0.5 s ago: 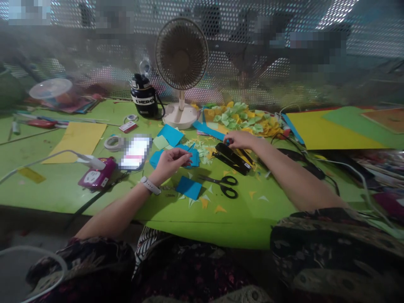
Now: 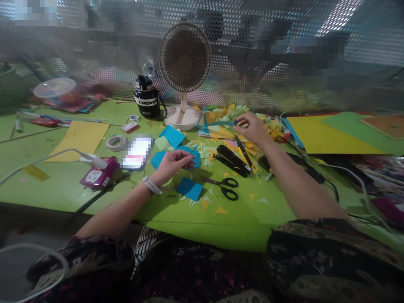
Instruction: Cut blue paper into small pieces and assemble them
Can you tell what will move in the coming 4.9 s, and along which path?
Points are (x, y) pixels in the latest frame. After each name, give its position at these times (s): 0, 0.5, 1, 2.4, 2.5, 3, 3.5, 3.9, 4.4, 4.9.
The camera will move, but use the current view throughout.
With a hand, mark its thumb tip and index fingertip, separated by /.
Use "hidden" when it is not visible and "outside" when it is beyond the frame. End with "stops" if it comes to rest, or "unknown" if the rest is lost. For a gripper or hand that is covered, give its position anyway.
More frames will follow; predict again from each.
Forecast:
blue pen-like craft tool: (240, 123) (267, 117) (216, 155) (205, 165) (205, 164) (205, 166) (207, 167) (208, 165) stops
small blue paper cutout: (193, 159) (192, 160) (197, 152) stops
right hand: (232, 126)/(233, 124) (259, 115)/(260, 114) (220, 156)/(223, 155) (208, 167)/(209, 169) (208, 168)/(210, 170) (204, 172)/(206, 171) (206, 172)/(206, 169) (208, 170)/(207, 168) (210, 168)/(208, 167) (211, 167)/(207, 166)

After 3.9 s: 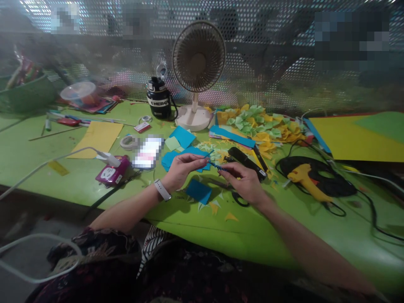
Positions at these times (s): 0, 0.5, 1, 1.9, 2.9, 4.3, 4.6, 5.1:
blue pen-like craft tool: (219, 167) (221, 167) (221, 167) (224, 168) (225, 171) (218, 169) (224, 175) (223, 176)

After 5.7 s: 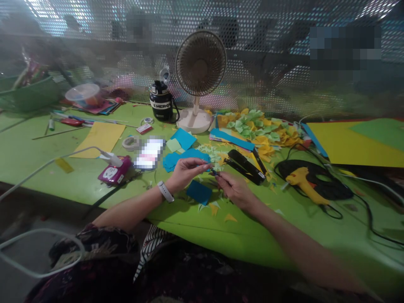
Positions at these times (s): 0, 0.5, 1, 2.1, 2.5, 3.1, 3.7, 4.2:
blue pen-like craft tool: (217, 174) (216, 175) (216, 175) (215, 174) (218, 176) (220, 178) (224, 182) (229, 176)
small blue paper cutout: (211, 164) (209, 164) (205, 159) (206, 159) (205, 158) (199, 157) (211, 186) (211, 167)
left hand: (209, 167)/(205, 167) (208, 165)/(203, 166) (203, 157)/(200, 161) (202, 157)/(199, 160) (202, 156)/(198, 159) (199, 152)/(195, 156) (211, 190)/(207, 190) (211, 166)/(210, 173)
right hand: (215, 178)/(212, 181) (216, 178)/(214, 183) (217, 177)/(216, 183) (216, 178)/(213, 178) (213, 179)/(218, 182) (217, 178)/(217, 184) (217, 191)/(213, 183) (218, 177)/(219, 179)

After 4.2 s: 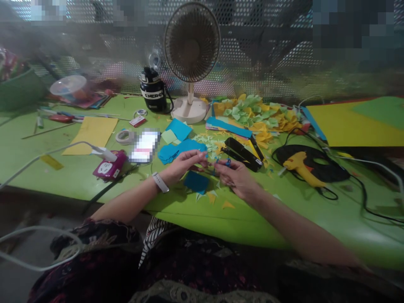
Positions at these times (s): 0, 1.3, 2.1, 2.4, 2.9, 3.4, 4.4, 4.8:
blue pen-like craft tool: (225, 164) (224, 164) (222, 166) (222, 167) (219, 165) (216, 165) (222, 165) (220, 167)
small blue paper cutout: (206, 156) (210, 147) (211, 153) (211, 152) (207, 150) (210, 150) (207, 152) (205, 153)
left hand: (206, 154)/(206, 162) (206, 158)/(207, 154) (207, 158)/(205, 157) (207, 158)/(205, 158) (205, 154)/(200, 158) (204, 155)/(203, 156) (205, 157)/(203, 156) (205, 156)/(201, 158)
right hand: (214, 166)/(215, 168) (214, 162)/(214, 169) (213, 164)/(216, 175) (212, 166)/(213, 176) (213, 166)/(210, 164) (212, 167)/(210, 167) (213, 166)/(209, 163) (210, 170)/(208, 162)

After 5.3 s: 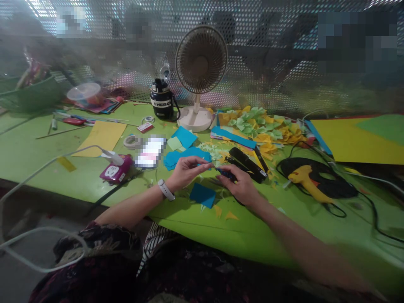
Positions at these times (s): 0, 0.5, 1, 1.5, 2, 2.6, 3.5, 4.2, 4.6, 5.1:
blue pen-like craft tool: (226, 173) (219, 171) (221, 171) (218, 172) (219, 174) (223, 170) (227, 180) (230, 172) (231, 172) (237, 167)
small blue paper cutout: (211, 162) (213, 163) (212, 163) (210, 161) (210, 159) (210, 161) (213, 174) (204, 167) (189, 154) hidden
left hand: (211, 166)/(208, 166) (212, 168)/(211, 166) (212, 167)/(209, 166) (209, 163)/(205, 162) (207, 159)/(204, 160) (207, 159)/(204, 160) (214, 178)/(215, 175) (210, 171)/(211, 167) (196, 153)/(197, 154) (196, 156)/(196, 155)
right hand: (216, 176)/(215, 172) (221, 172)/(215, 174) (220, 173)/(216, 176) (220, 172)/(216, 179) (216, 178)/(219, 182) (220, 173)/(220, 173) (218, 180)/(213, 172) (225, 171)/(219, 167) (226, 172)/(224, 173) (230, 165)/(230, 169)

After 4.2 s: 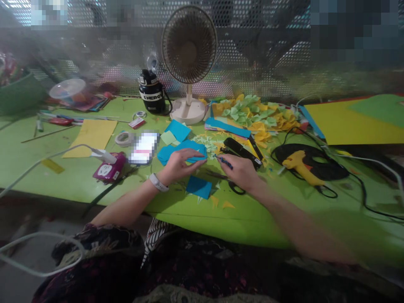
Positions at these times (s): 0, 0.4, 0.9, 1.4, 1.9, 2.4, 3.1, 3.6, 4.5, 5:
blue pen-like craft tool: (225, 162) (226, 163) (232, 157) (227, 162) (218, 176) (215, 175) (216, 174) (217, 180) stops
small blue paper cutout: (198, 159) (183, 148) hidden hidden hidden hidden hidden hidden hidden hidden
small blue paper square: (199, 187) (199, 187) (199, 187) (200, 185) (192, 198) stops
blue paper rectangle: (193, 147) (193, 147) (193, 147) (193, 147) (193, 147) (193, 147) (191, 155) (192, 154) (207, 160) (203, 162)
left hand: (205, 163)/(206, 159) (190, 146)/(191, 147) (190, 149)/(190, 148) (194, 186)/(194, 182) (189, 196)/(193, 189) (194, 164)/(195, 145) (191, 154)/(197, 152) (197, 159)/(192, 161) (205, 167)/(208, 158) (207, 159)/(210, 145)
right hand: (220, 162)/(215, 158) (222, 163)/(220, 164) (225, 156)/(225, 160) (219, 164)/(219, 165) (211, 178)/(213, 178) (210, 177)/(210, 175) (210, 172)/(206, 168) (213, 165)/(209, 159) (221, 164)/(211, 154) (216, 169)/(207, 164)

